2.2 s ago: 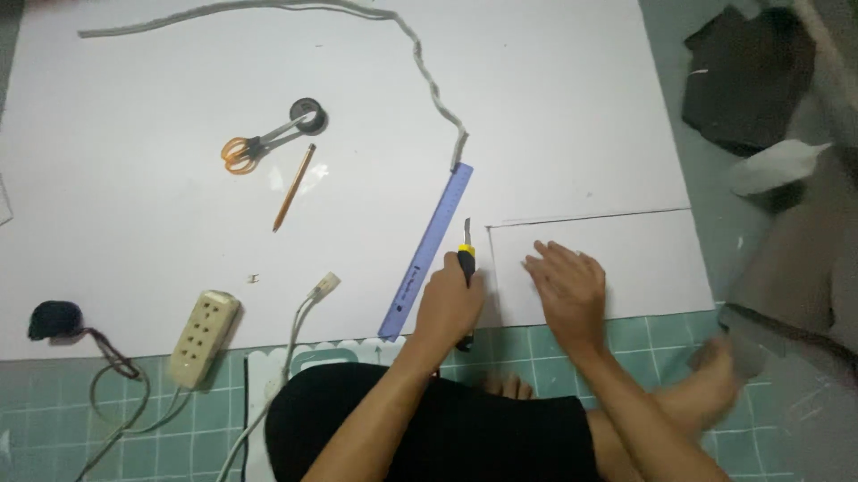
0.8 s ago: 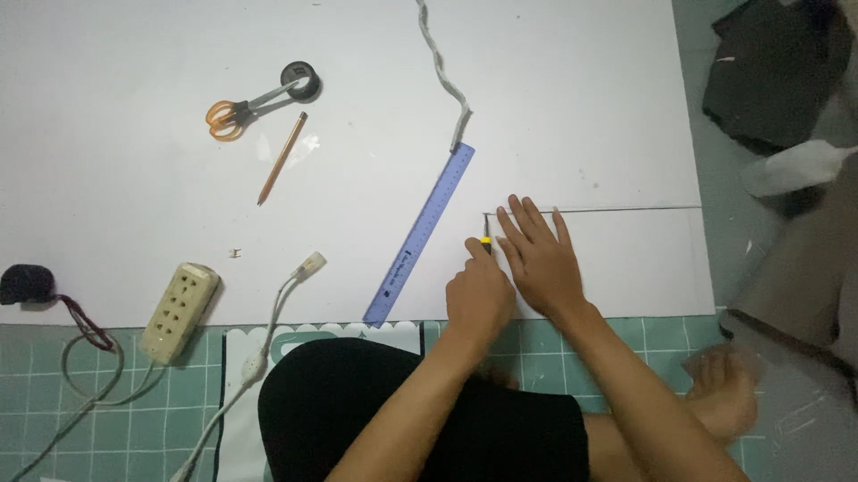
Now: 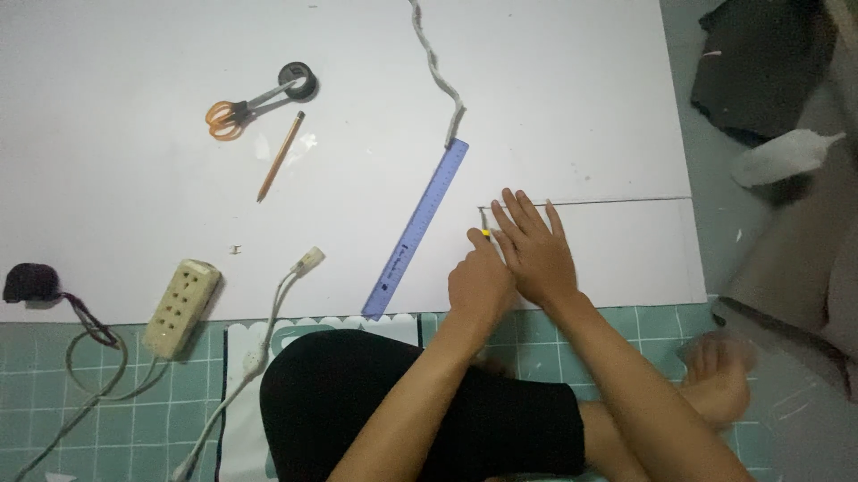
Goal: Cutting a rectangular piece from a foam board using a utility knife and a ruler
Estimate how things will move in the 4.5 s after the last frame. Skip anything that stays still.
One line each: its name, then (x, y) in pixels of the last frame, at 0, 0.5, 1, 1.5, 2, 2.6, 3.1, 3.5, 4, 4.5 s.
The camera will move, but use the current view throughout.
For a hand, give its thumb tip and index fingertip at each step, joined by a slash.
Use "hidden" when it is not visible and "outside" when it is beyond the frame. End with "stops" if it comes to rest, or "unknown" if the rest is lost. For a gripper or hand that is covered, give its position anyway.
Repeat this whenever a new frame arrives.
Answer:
yellow and black utility knife: (485, 241) (486, 254) (486, 257) (489, 265) (488, 286) (477, 259) (473, 262) (472, 256) (477, 251) (481, 247)
left hand: (502, 261)/(484, 247) (495, 276)/(483, 262) (495, 282)/(484, 269) (500, 293)/(486, 280) (506, 316)/(487, 304) (485, 274)/(467, 260) (478, 286)/(465, 268) (479, 282)/(465, 266) (492, 281)/(476, 264) (490, 274)/(479, 262)
right hand: (496, 234)/(492, 205) (493, 226)/(489, 198) (489, 226)/(486, 198) (492, 225)/(488, 198) (493, 225)/(489, 197) (519, 241)/(514, 215) (547, 209)/(522, 192) (483, 214)/(470, 183) (477, 208)/(461, 185) (477, 206)/(460, 183)

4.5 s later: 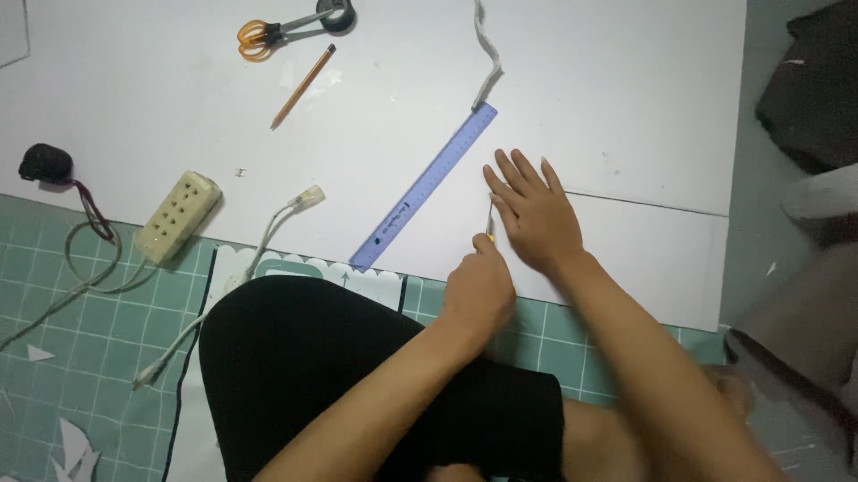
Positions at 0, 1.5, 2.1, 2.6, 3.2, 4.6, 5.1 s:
yellow and black utility knife: (489, 242) (489, 247) (487, 252) (486, 254) (477, 254) (419, 208) (472, 250)
left hand: (493, 272)/(484, 257) (497, 277)/(486, 264) (493, 282)/(481, 269) (493, 285)/(478, 269) (486, 283)/(467, 269) (423, 197)/(426, 194) (478, 266)/(464, 261)
right hand: (493, 198)/(482, 170) (492, 195)/(483, 167) (490, 195)/(483, 165) (490, 193)/(482, 165) (492, 188)/(487, 158) outside/(589, 465) (486, 210)/(483, 182)

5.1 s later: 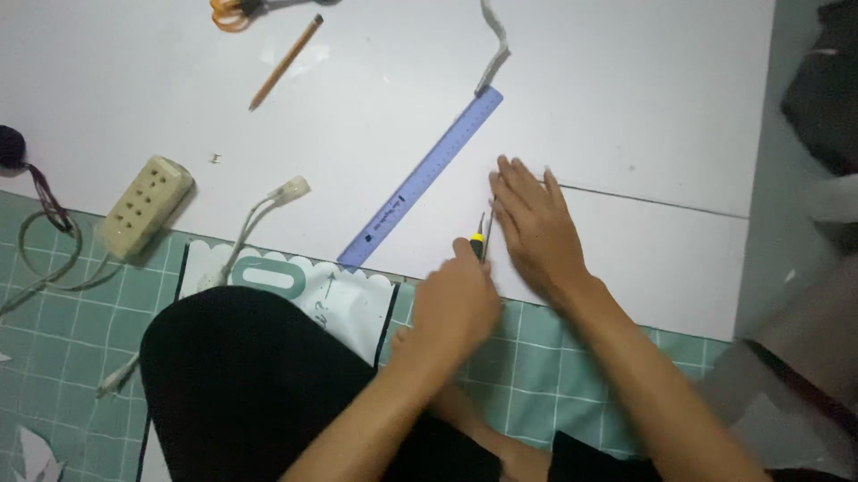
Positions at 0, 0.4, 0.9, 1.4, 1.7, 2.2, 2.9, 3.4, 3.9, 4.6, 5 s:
yellow and black utility knife: (477, 249) (483, 254) (486, 250) (486, 254) (484, 258) (486, 261) (485, 266) (484, 273) (483, 278) (484, 289) (484, 292)
left hand: (485, 267)/(467, 262) (493, 274)/(479, 269) (491, 273)/(476, 268) (490, 281)/(476, 270) (492, 290)/(477, 279) (492, 294)/(478, 280) (493, 305)/(477, 287) (492, 314)/(477, 297) (491, 314)/(478, 301) (496, 324)/(481, 315) (493, 325)/(479, 316)
right hand: (492, 204)/(488, 174) (492, 196)/(487, 165) (491, 193)/(484, 162) (489, 194)/(485, 166) (489, 193)/(485, 164) (491, 194)/(487, 163) (491, 192)/(487, 164) (493, 190)/(489, 162) stops

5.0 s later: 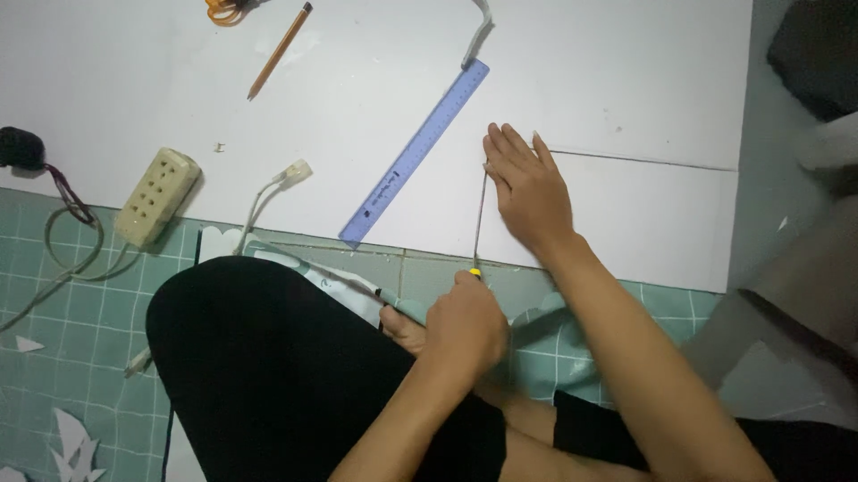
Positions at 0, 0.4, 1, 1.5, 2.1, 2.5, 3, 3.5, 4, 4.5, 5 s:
yellow and black utility knife: (476, 276) (474, 280) (474, 275) (480, 223) (479, 227) (479, 235) (476, 261) (471, 280) (483, 209) stops
left hand: (485, 308)/(472, 300) (482, 313)/(471, 308) (488, 296)/(470, 295) (482, 247)/(472, 238) (486, 260)/(476, 250) (486, 268)/(476, 258) (485, 290)/(473, 282) (474, 310)/(467, 310) (487, 229)/(475, 222) stops
right hand: (486, 166)/(481, 139) (488, 165)/(483, 137) (498, 164)/(491, 136) (499, 158)/(494, 129) stops

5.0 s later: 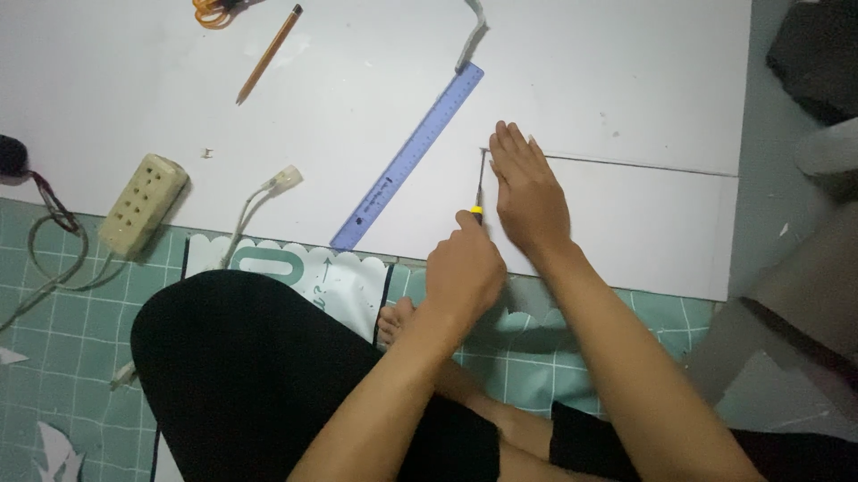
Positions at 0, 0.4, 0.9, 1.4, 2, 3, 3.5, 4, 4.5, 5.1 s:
yellow and black utility knife: (477, 217) (478, 216) (477, 231) (470, 265) (464, 291) (442, 213) (467, 203) (466, 199) (481, 191) (487, 158)
left hand: (486, 238)/(475, 232) (486, 240)/(476, 235) (483, 258)/(471, 251) (480, 303)/(468, 291) (474, 324)/(459, 318) (446, 232)/(431, 215) (468, 231)/(456, 207) (474, 216)/(460, 200) (468, 221)/(467, 202) (490, 186)/(479, 176)
right hand: (496, 163)/(491, 135) (493, 163)/(490, 136) (495, 162)/(490, 135) (499, 160)/(492, 133) (499, 160)/(494, 134) (488, 275)/(485, 231) (612, 214)/(632, 193) (698, 211)/(706, 196) (701, 211)/(714, 193) (702, 209)/(715, 194)

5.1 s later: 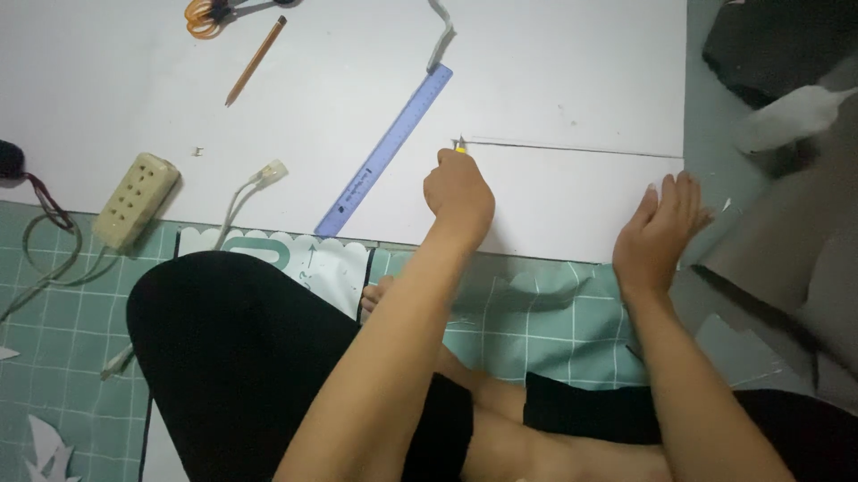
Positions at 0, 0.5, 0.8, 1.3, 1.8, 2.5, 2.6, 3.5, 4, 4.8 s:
yellow and black utility knife: (461, 155) (465, 161) (468, 165) (452, 168) (440, 183) (470, 157) (463, 155) (431, 161) (439, 163) (407, 144)
left hand: (465, 182)/(455, 172) (472, 196)/(449, 176) (468, 199)/(455, 182) (464, 190)/(439, 169) (454, 202)/(429, 183) (469, 180)/(460, 170) (465, 172)/(453, 164) (451, 183)/(436, 163) (462, 185)/(444, 165) (408, 175)/(405, 151)
right hand: (651, 193)/(663, 181) (652, 199)/(667, 183) (650, 190)/(671, 176) (629, 187)/(653, 163) (627, 191)/(647, 172) (625, 189)/(650, 163) (622, 188)/(648, 165) (497, 191)/(500, 175) (455, 184)/(449, 156) (474, 161)/(472, 141)

